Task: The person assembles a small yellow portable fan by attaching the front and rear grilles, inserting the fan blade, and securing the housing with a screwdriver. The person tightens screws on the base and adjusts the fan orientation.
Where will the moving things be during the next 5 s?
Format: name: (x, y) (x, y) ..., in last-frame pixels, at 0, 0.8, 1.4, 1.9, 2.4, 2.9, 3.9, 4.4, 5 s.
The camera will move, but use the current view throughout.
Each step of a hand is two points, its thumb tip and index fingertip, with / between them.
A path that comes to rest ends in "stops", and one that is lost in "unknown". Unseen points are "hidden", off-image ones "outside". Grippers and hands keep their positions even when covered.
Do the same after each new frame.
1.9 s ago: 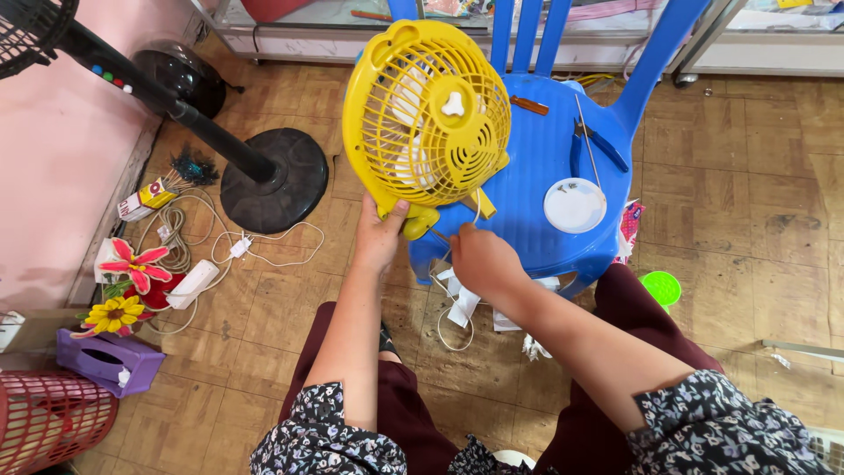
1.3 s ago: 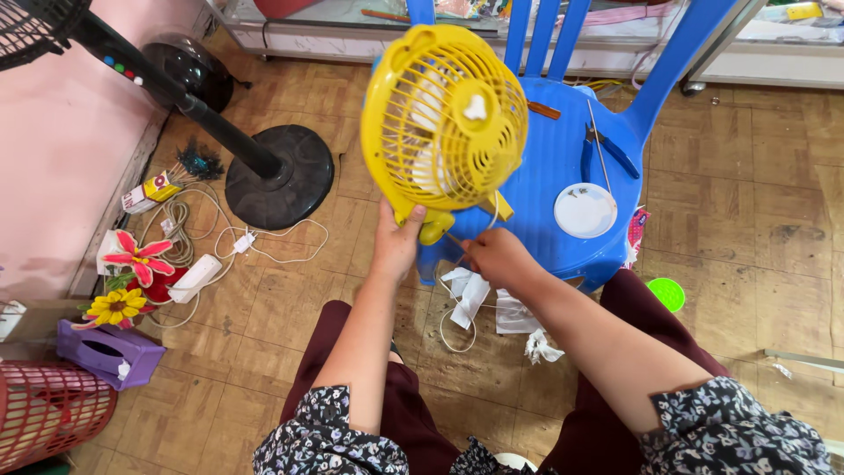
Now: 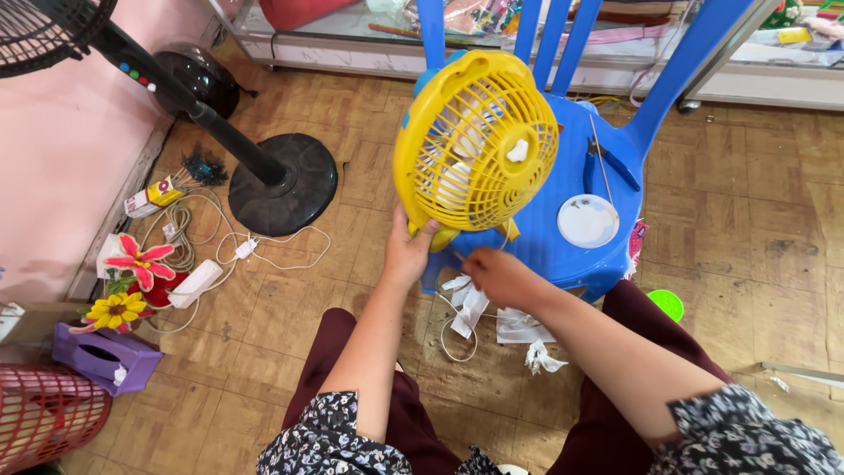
small yellow fan: (476, 145) (445, 139) (448, 167) (474, 178) (486, 174) (484, 167) stops
clear-handled screwdriver with brass cap: (459, 257) (566, 192) (572, 194) (579, 191) (582, 222) (495, 241) (487, 243) (495, 242) (529, 216)
left hand: (436, 221)/(416, 197) (438, 214)/(419, 197) (449, 229)/(439, 217) (487, 238)/(486, 237) (479, 255)/(490, 254) (491, 255)/(499, 254) (495, 260)/(500, 254) (486, 243)/(498, 250) (486, 238)/(496, 249)
right hand: (465, 268)/(467, 271) (574, 202)/(576, 201) (580, 213)/(587, 209) (589, 220)/(588, 209) (559, 223)/(560, 213) (498, 249)/(496, 239) (501, 247)/(487, 236) (507, 246)/(494, 234) (529, 227)/(516, 199)

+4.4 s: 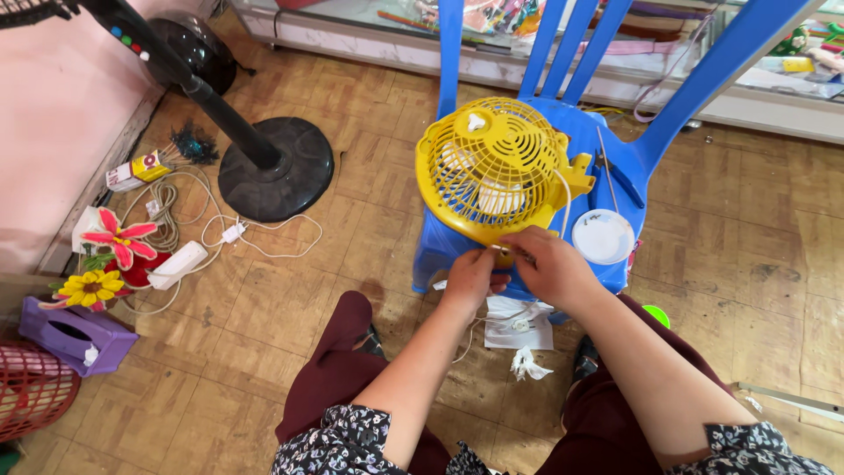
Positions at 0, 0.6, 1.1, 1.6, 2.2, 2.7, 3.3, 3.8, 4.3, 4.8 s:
clear-handled screwdriver with brass cap: (505, 251) (544, 227) (555, 217) (535, 231) (530, 230) (522, 228) (523, 219) (516, 220) (529, 212) (529, 213)
left hand: (492, 249)/(502, 257) (490, 244)/(499, 255) (488, 244)/(500, 254) (487, 244)/(500, 252) (488, 243)/(501, 251) (491, 243)/(501, 251) (512, 236)/(506, 217) (512, 237)/(510, 218) (512, 231)/(512, 216) (508, 231)/(509, 216)
right hand: (517, 256)/(505, 242) (543, 239)/(532, 208) (549, 225)/(553, 210) (528, 232)/(533, 220) (524, 229)/(522, 209) (509, 233)/(519, 216) (503, 226)/(520, 216) (505, 230)/(510, 211) (519, 219)/(526, 202) (515, 217)/(531, 204)

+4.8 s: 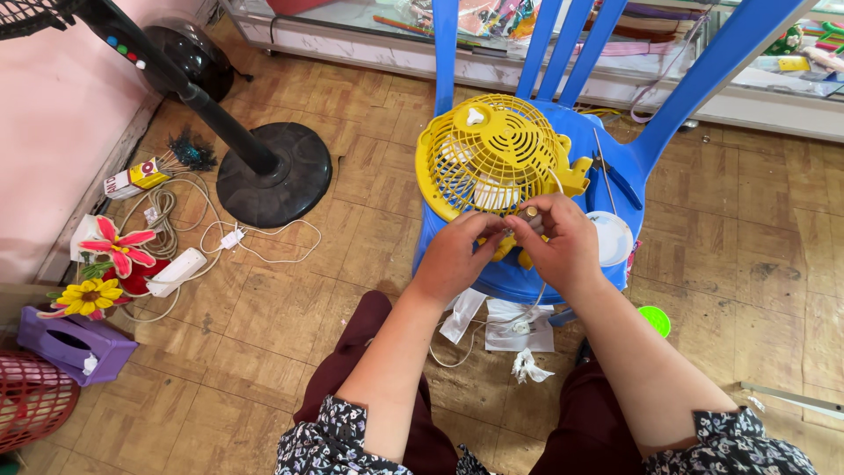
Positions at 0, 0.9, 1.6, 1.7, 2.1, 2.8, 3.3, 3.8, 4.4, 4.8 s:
clear-handled screwdriver with brass cap: (524, 219) (512, 222) (510, 233) (503, 236) (490, 242) (493, 235) (494, 232) (500, 227) stops
left hand: (503, 237)/(504, 222) (504, 242)/(497, 224) (506, 244)/(501, 229) (504, 245)/(501, 227) (499, 248)/(501, 228) (492, 244)/(491, 231) stops
right hand: (510, 223)/(525, 210) (495, 234)/(509, 213) (504, 237)/(506, 217) (501, 236)/(496, 216) (489, 240)/(485, 224) (481, 240)/(489, 222) (483, 238)/(495, 216) (488, 235)/(500, 217) (486, 240)/(501, 212) (485, 234)/(500, 224)

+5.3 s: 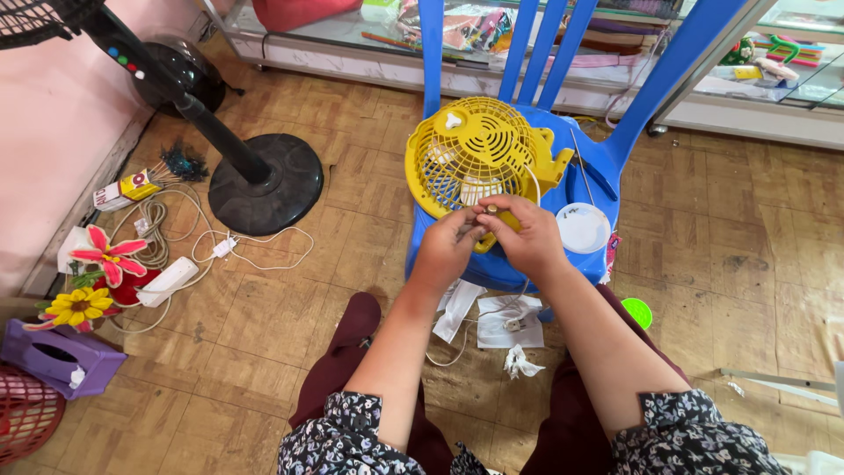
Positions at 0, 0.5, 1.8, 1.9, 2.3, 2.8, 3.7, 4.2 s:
small yellow fan: (481, 164) (480, 165) (494, 170) (493, 170) (496, 170) (495, 175) (475, 189) (481, 191)
clear-handled screwdriver with brass cap: (488, 214) (480, 213) (484, 214) (484, 214) (486, 216) (605, 182) hidden hidden
left hand: (483, 229)/(483, 214) (481, 228)/(481, 216) (474, 249)/(477, 248) (474, 249)/(478, 248) (476, 248)/(479, 249) (463, 235)/(472, 241) (405, 230)/(405, 229) (429, 206)/(399, 188)
right hand: (483, 221)/(483, 204) (485, 222)/(478, 198) (481, 218)/(482, 204) (478, 217)/(483, 204) (480, 218)/(486, 200) (584, 184)/(600, 167) (523, 260)/(543, 235) (479, 284)/(499, 270)

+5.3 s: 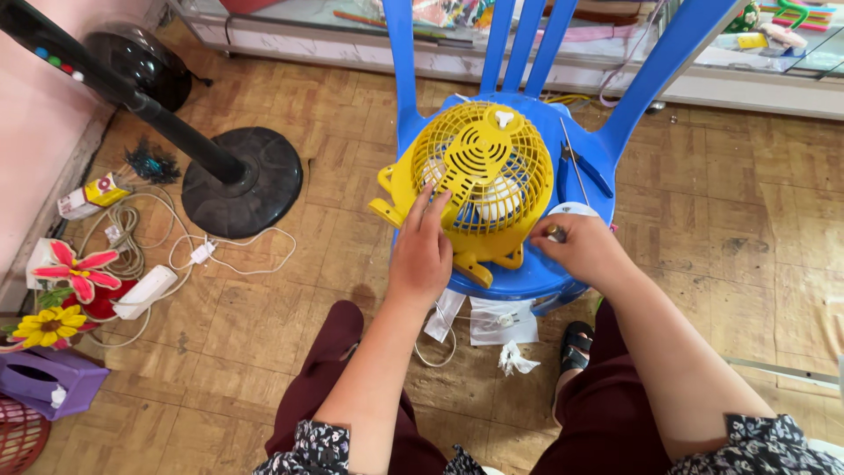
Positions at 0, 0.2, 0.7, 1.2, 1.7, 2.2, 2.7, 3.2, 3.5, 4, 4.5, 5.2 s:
clear-handled screwdriver with brass cap: (555, 235) (544, 247) (541, 244) (548, 241) (547, 240) (572, 250) (549, 223) stops
left hand: (439, 233)/(444, 193) (438, 233)/(444, 191) (439, 236)/(443, 192) (438, 236)/(444, 194) (438, 235)/(444, 194) (437, 234)/(442, 192) (436, 234)/(441, 190) (438, 234)/(444, 192) (437, 234)/(443, 192) (438, 234)/(442, 192) (438, 235)/(442, 193) (534, 255)/(528, 228)
right hand: (535, 244)/(535, 234) (528, 254)/(524, 245) (525, 256)/(522, 247) (527, 253)/(524, 249) (524, 255)/(529, 251) (556, 217)/(541, 209) (554, 220)/(544, 188) (545, 221)/(537, 191) (548, 220)/(539, 190) (548, 221)/(537, 193) (544, 222)/(534, 195) (534, 224)/(548, 206)

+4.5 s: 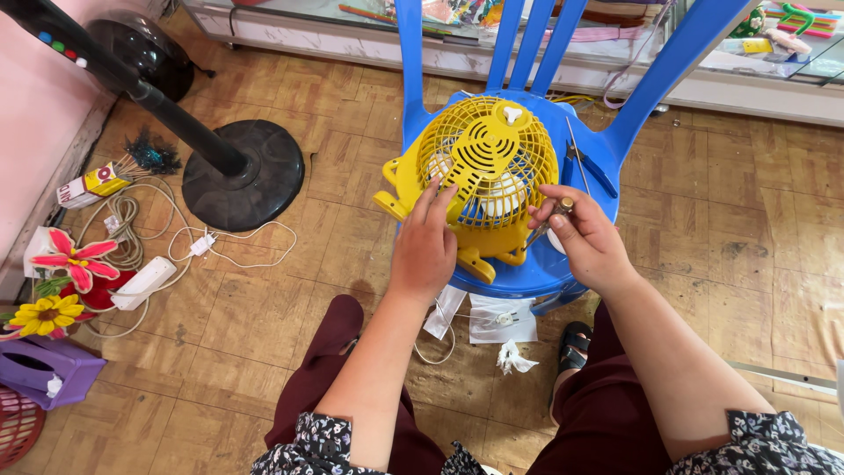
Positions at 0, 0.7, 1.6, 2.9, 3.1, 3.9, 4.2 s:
left hand: (445, 230)/(450, 187) (540, 252)/(535, 224) (533, 244)/(536, 229) stops
right hand: (552, 219)/(543, 191) (541, 221)/(555, 203) (550, 224)/(547, 204) (556, 223)/(556, 191) (552, 223)/(554, 200) (554, 218)/(557, 199) (550, 230)/(541, 204)

